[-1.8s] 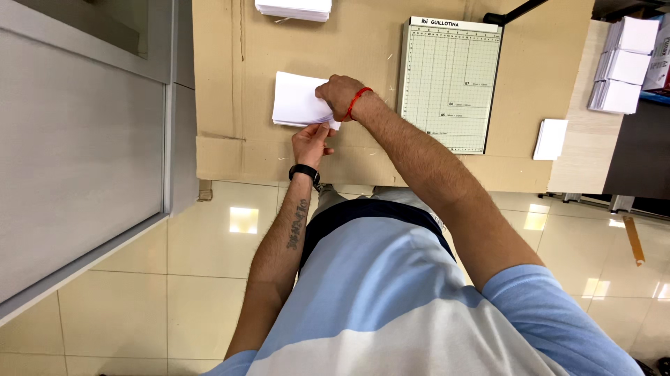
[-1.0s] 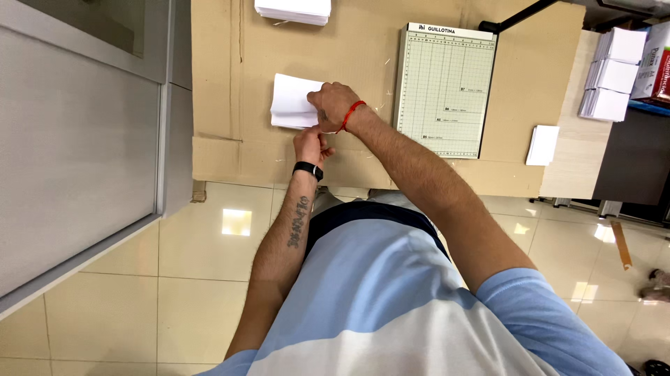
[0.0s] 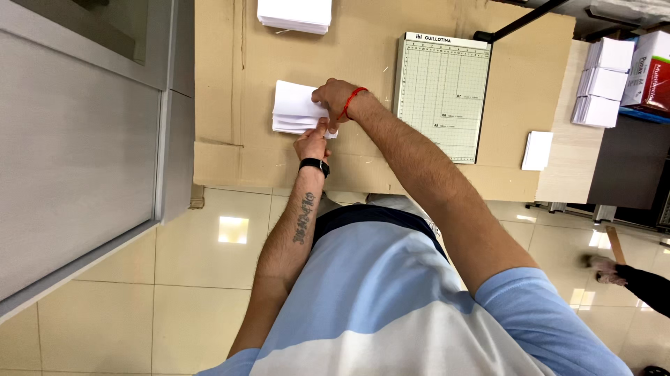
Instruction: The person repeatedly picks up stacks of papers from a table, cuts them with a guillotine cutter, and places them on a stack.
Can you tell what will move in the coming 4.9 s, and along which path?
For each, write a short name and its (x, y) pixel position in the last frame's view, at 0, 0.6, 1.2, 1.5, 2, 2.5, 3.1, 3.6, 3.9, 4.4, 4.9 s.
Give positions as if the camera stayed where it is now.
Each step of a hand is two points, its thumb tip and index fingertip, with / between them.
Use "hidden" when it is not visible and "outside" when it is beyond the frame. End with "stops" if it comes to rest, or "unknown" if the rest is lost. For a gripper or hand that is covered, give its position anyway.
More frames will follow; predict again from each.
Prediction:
small batch of white paper sheets: (301, 100) (300, 100) (299, 103) (298, 105) (305, 103) (408, 152) (481, 136) (476, 129) (475, 129) (475, 132) (482, 152)
left hand: (325, 118)/(325, 133) (323, 117)/(323, 132) (321, 117)/(320, 133) (319, 118)/(319, 134) (307, 148)/(291, 141) (393, 148)/(399, 145) (460, 139)/(465, 129) (458, 135)/(462, 123) (457, 135)/(460, 120) (458, 137)/(466, 128) (458, 159)/(485, 147)
right hand: (334, 133)/(315, 105) (342, 127)/(319, 111) (336, 121)/(311, 115) (335, 120)/(312, 118) (334, 107)/(323, 104) (437, 153)/(435, 148) (497, 139)/(498, 131) (494, 133)/(491, 124) (494, 131)/(491, 124) (492, 131)/(490, 123) (494, 138)/(484, 143)

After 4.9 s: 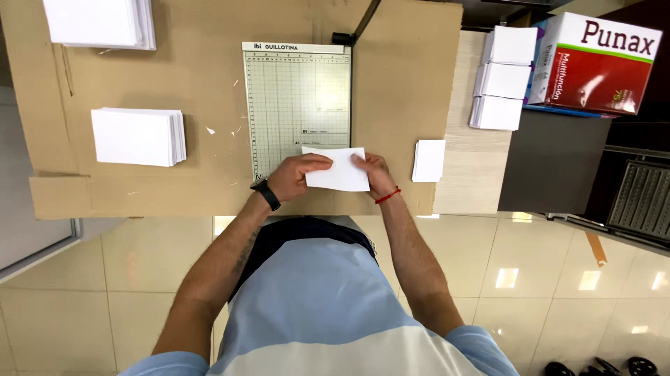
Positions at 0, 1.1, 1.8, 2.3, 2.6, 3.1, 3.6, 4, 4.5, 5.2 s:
small batch of white paper sheets: (336, 169) (354, 85) (351, 87) (352, 86) (357, 87) (359, 82) (350, 92) (350, 89) (354, 83) (375, 103)
black guillotine blade lever: (368, 16) (368, 16) (368, 16) (368, 16) (368, 16) outside (356, 140) (371, 120) outside outside
left hand: (310, 177)/(333, 165) (345, 101)/(347, 78) (344, 102)/(345, 78) (348, 102)/(347, 77) (352, 102)/(351, 77) (351, 96)/(351, 70) (340, 104)/(342, 79) (340, 102)/(342, 77) (346, 94)/(349, 70) (367, 119)/(373, 102)
right hand: (347, 153)/(345, 157) (361, 76)/(362, 76) (370, 104)/(367, 110) (346, 197)/(346, 201) (366, 150)/(365, 149) outside (346, 207)/(356, 204) (372, 172)/(388, 157) outside (373, 122)/(372, 121)

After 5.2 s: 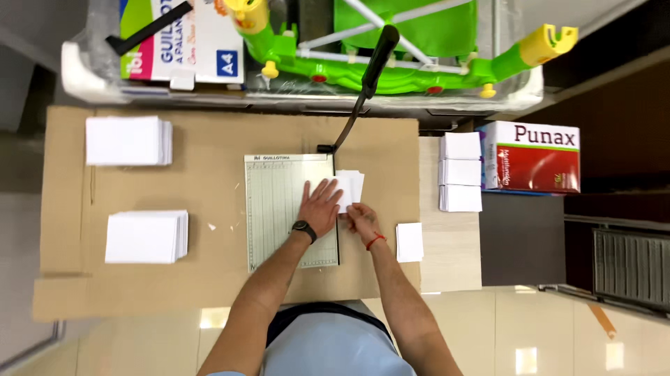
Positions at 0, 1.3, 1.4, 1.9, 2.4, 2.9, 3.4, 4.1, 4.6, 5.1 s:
left hand: (340, 204)/(344, 189) (209, 373)/(213, 370) (191, 366)/(198, 362) (152, 370)/(161, 365) (139, 359)/(146, 354) outside/(161, 375) outside outside (73, 343)/(84, 334) (79, 347)/(90, 341)
right hand: (347, 206)/(347, 205) (160, 265)/(159, 256) (141, 258)/(136, 248) (147, 253)/(134, 230) (156, 246)/(141, 226) (141, 247)/(125, 230) (146, 252)/(126, 224) (153, 256)/(133, 224) (150, 261)/(147, 224) (157, 258)/(149, 226)

